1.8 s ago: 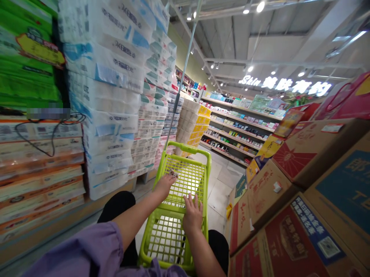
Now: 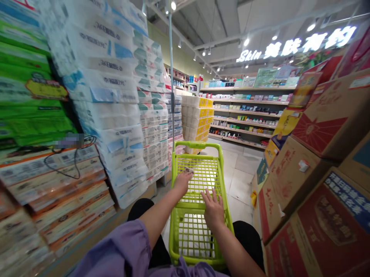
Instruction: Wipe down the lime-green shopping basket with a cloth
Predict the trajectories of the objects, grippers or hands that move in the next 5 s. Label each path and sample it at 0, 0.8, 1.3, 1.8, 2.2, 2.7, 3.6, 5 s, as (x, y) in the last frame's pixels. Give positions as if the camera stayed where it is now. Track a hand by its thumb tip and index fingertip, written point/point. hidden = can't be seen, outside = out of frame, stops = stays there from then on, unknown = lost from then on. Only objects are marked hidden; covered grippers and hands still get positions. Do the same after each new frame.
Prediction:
lime-green shopping basket cart: (198, 200) (198, 198) (196, 197) (196, 193) (197, 189) (195, 190) (192, 189) (194, 201)
small grayish-white cloth: (189, 171) (198, 186) (189, 178) (179, 150) (198, 161) (198, 169) (193, 171) (203, 179)
left hand: (185, 181)/(192, 173) (191, 197)/(202, 191) (183, 191)/(193, 183) (177, 160)/(182, 152) (195, 170)/(203, 164) (192, 210)/(195, 185) (185, 210)/(196, 191) (183, 208)/(195, 192)
right hand: (212, 209)/(201, 193) (210, 208)/(201, 192) (209, 208)/(200, 192) (206, 207)/(200, 192) (203, 203)/(198, 191) (205, 203)/(199, 192) (190, 172)/(191, 163) (205, 183)/(200, 178)

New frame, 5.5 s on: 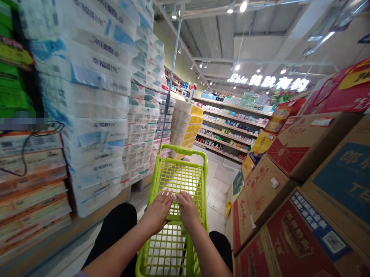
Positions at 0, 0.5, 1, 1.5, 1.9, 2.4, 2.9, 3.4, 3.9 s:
small grayish-white cloth: (176, 197) (185, 197) (187, 199) (176, 206) (177, 206) (187, 185) (191, 179) (194, 190) (193, 174)
right hand: (183, 202)/(176, 195) (189, 204)/(183, 196) (190, 206)/(184, 198) (183, 212)/(174, 206) (184, 211)/(175, 206) (189, 190)/(185, 182) (195, 185)/(189, 181) (199, 200)/(191, 190) (195, 182)/(190, 173)

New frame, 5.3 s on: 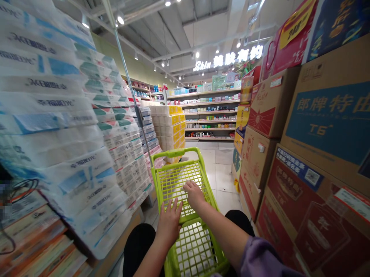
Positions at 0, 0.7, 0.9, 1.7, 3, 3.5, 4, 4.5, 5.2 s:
lime-green shopping basket cart: (185, 211) (183, 208) (182, 207) (188, 209) (186, 204) (180, 200) (176, 204) (177, 204) (176, 193)
small grayish-white cloth: (186, 186) (183, 160) (183, 160) hidden (205, 181) (200, 186) (195, 201) (206, 172) (206, 172)
left hand: (178, 223)/(183, 203) (180, 225)/(183, 203) (178, 223)/(183, 203) (180, 222)/(184, 202) (176, 212)/(182, 195) (164, 203)/(172, 189) (154, 204)/(161, 190) (158, 205)/(163, 191) (189, 217)/(189, 202)
right hand: (191, 194)/(183, 190) (188, 168)/(183, 162) (184, 169)/(181, 161) unknown

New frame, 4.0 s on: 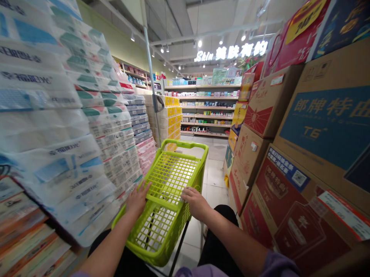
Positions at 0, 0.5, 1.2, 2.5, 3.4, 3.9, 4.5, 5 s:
lime-green shopping basket cart: (164, 198) (165, 197) (165, 186) (181, 183) (176, 184) (172, 187) (167, 190) (168, 187)
small grayish-white cloth: (184, 195) (197, 168) (197, 167) (192, 179) (201, 166) (197, 172) (194, 172) (203, 172)
left hand: (142, 196)/(150, 183) (146, 198)/(152, 184) (177, 211)/(178, 196) (153, 201)/(152, 189) (178, 190)/(177, 181) (174, 197)/(173, 189) (188, 183)/(187, 170) (199, 177)/(203, 171)
right hand: (190, 203)/(179, 198) (201, 174)/(195, 174) (198, 175)/(194, 174) (194, 185)/(190, 178) (202, 166)/(200, 166) (201, 177)/(196, 176) (200, 178)/(190, 164) (204, 173)/(206, 167)

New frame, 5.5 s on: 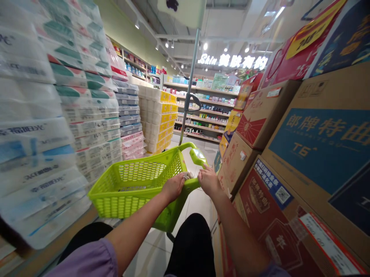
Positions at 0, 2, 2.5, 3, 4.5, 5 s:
lime-green shopping basket cart: (147, 187) (137, 195) (137, 197) stops
small grayish-white cloth: (187, 175) hidden (176, 183) (177, 177) (177, 173) hidden
right hand: (200, 173)/(198, 175) (180, 174)/(183, 164) (180, 174)/(184, 164) (180, 173)/(183, 165) (180, 173)/(183, 165) (178, 170)/(184, 161)

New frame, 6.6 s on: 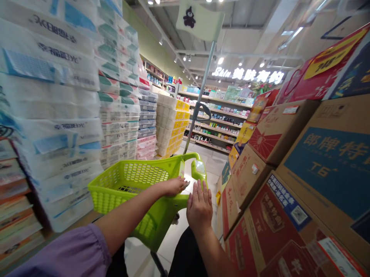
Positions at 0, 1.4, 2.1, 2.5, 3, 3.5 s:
lime-green shopping basket cart: (147, 192) (154, 189) (155, 190) (156, 191) (157, 192) (158, 193)
small grayish-white cloth: (185, 182) (149, 185) (161, 187) (166, 187) (154, 190) (158, 188)
left hand: (185, 187)/(189, 185) (152, 196)/(152, 184) (154, 197)/(166, 185) (160, 195)/(168, 187) (147, 197)/(155, 190) (150, 198)/(158, 184)
right hand: (193, 194)/(194, 182) (200, 180)/(199, 175) (179, 191)/(176, 183) (179, 192)/(177, 184) (180, 193)/(177, 186) (176, 195)/(176, 186)

